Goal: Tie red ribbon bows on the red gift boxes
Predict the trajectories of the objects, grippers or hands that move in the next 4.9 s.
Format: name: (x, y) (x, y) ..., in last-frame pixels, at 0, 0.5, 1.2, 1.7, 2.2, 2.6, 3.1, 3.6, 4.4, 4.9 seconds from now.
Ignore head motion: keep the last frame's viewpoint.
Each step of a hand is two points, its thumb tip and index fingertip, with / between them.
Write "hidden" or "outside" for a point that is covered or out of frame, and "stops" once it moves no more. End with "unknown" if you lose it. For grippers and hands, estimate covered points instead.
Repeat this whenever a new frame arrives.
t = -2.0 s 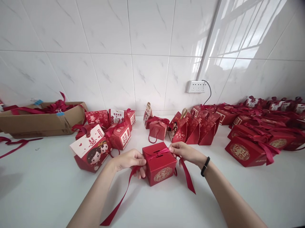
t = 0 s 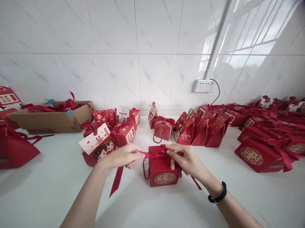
left hand: (147, 155)/(142, 162) (146, 154)/(146, 159) (152, 148)/(147, 156) (165, 139)/(164, 141) (167, 151)/(168, 156) (161, 149)/(165, 160) (159, 149)/(160, 161) (155, 150)/(156, 158) (156, 154)/(152, 156) (153, 149)/(152, 161)
right hand: (165, 149)/(161, 154) (166, 152)/(163, 153) (169, 152)/(164, 153) (168, 151)/(167, 156) (168, 150)/(167, 152) (169, 149)/(166, 149) (168, 153)/(166, 156) (171, 151)/(172, 155) (170, 153)/(174, 157) (169, 150)/(174, 158)

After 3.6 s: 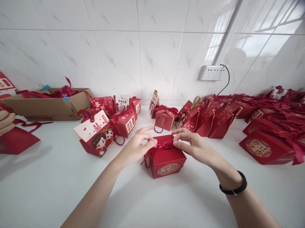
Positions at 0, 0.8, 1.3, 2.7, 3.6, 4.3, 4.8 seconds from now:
red satin ribbon: (164, 145) (164, 145) (163, 145) (178, 148) (175, 149) (175, 149) (173, 147)
left hand: (156, 140)/(156, 148) (157, 143)/(153, 145) (154, 138)/(152, 151) (174, 146)/(169, 150) (175, 146)/(168, 148) (177, 151)/(172, 150) (171, 139)/(171, 138)
right hand: (173, 141)/(174, 145) (173, 143)/(176, 147) (171, 140)/(175, 148) (180, 150)/(192, 156) (178, 144)/(181, 147) (176, 142)/(183, 149) (177, 134)/(185, 143)

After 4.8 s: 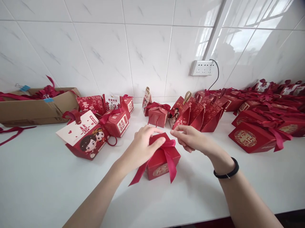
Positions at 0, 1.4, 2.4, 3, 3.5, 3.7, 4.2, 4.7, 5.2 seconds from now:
red satin ribbon: (165, 145) (159, 145) (160, 144) (159, 145) (160, 144) (160, 144) (160, 145) (158, 146) (161, 145)
left hand: (163, 137)/(163, 135) (149, 142)/(140, 149) (150, 143)/(141, 151) (151, 144)/(143, 151) (150, 144)/(141, 151) (150, 144)/(142, 151) (151, 143)/(141, 151) (147, 145)/(138, 150) (145, 153)/(140, 148)
right hand: (168, 131)/(177, 139) (168, 136)/(179, 147) (168, 136)/(177, 147) (165, 142)/(165, 141) (164, 136)/(169, 141) (165, 135)/(171, 142) (167, 134)/(175, 145) (168, 142)/(174, 148) (180, 134)/(175, 142)

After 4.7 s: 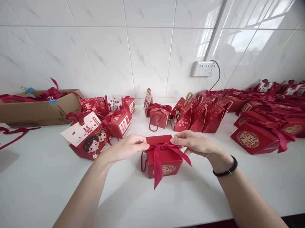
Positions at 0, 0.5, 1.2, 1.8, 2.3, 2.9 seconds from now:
red gift box with gold emblem: (163, 158) (163, 157) (157, 129) (150, 122) (159, 130) (207, 134)
red satin ribbon: (160, 147) (163, 146) (159, 130) (151, 123) (160, 133) (202, 128)
left hand: (149, 145)/(140, 151) (147, 154)/(142, 149) (149, 144)/(146, 117) (146, 137)/(134, 115) (151, 145)/(145, 118) (146, 136)/(150, 123)
right hand: (170, 142)/(176, 149) (182, 135)/(177, 143) (171, 144)/(169, 113) (170, 129)/(174, 138) (170, 141)/(173, 113) (200, 150)/(223, 126)

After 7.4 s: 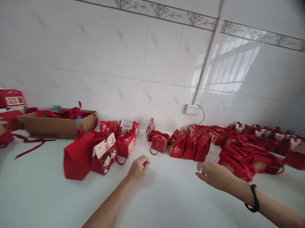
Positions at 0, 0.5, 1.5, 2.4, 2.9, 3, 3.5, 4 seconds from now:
red and white cartoon couple box: (104, 155) (104, 155) (105, 157) (98, 170) (102, 158) (102, 154) stops
left hand: (146, 163)/(149, 166) (146, 165)/(149, 167) (96, 164)/(93, 153) (87, 178)/(90, 163) (99, 160)/(101, 149) (100, 159)/(101, 147) (159, 165)/(162, 154) (154, 161)/(156, 166)
right hand: (199, 171)/(199, 174) (151, 163)/(150, 166) (153, 161)/(153, 165) (152, 164)/(153, 167) (152, 163)/(153, 168) (152, 163)/(153, 168) (161, 152)/(160, 155) (191, 128)/(188, 131)

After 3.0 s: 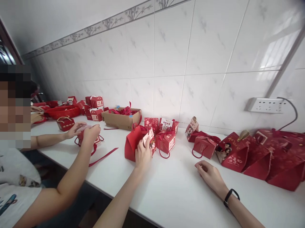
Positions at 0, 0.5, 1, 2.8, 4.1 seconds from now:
red gift box with gold emblem and tied bow: hidden outside outside outside (200, 158)
left hand: (147, 147)/(148, 137) (207, 168)/(211, 157) (199, 162)/(203, 168) (197, 167)/(202, 172) (194, 158)/(187, 144)
right hand: (197, 164)/(197, 169) (210, 154)/(208, 158) (267, 132)/(261, 136) (303, 162)/outside (223, 159)/(218, 155)

